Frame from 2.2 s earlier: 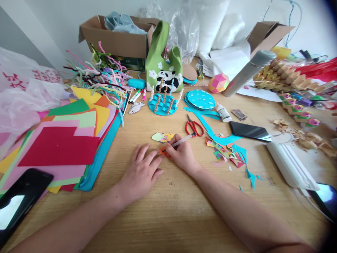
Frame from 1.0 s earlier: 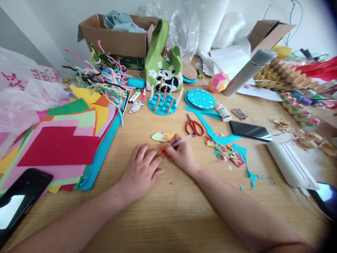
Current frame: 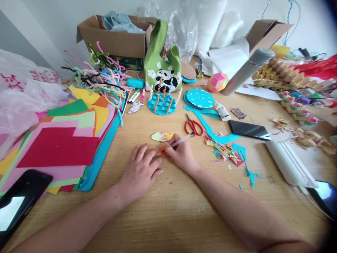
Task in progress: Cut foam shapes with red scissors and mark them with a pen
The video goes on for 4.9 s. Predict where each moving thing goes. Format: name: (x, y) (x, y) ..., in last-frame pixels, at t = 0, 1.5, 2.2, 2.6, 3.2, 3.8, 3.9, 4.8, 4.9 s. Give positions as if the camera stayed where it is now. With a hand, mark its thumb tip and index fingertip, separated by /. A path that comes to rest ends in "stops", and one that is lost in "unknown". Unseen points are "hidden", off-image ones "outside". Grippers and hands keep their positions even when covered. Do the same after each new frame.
gray pen: (176, 143) (176, 144) (176, 144) (176, 144) (186, 141) (182, 141) (182, 141) (179, 141) (179, 141)
right hand: (166, 147)/(169, 148) (166, 148)/(169, 148) (165, 148)/(169, 149) (166, 148)/(168, 149) (173, 139)/(179, 143) (169, 140)/(174, 142) (168, 140)/(172, 143) stops

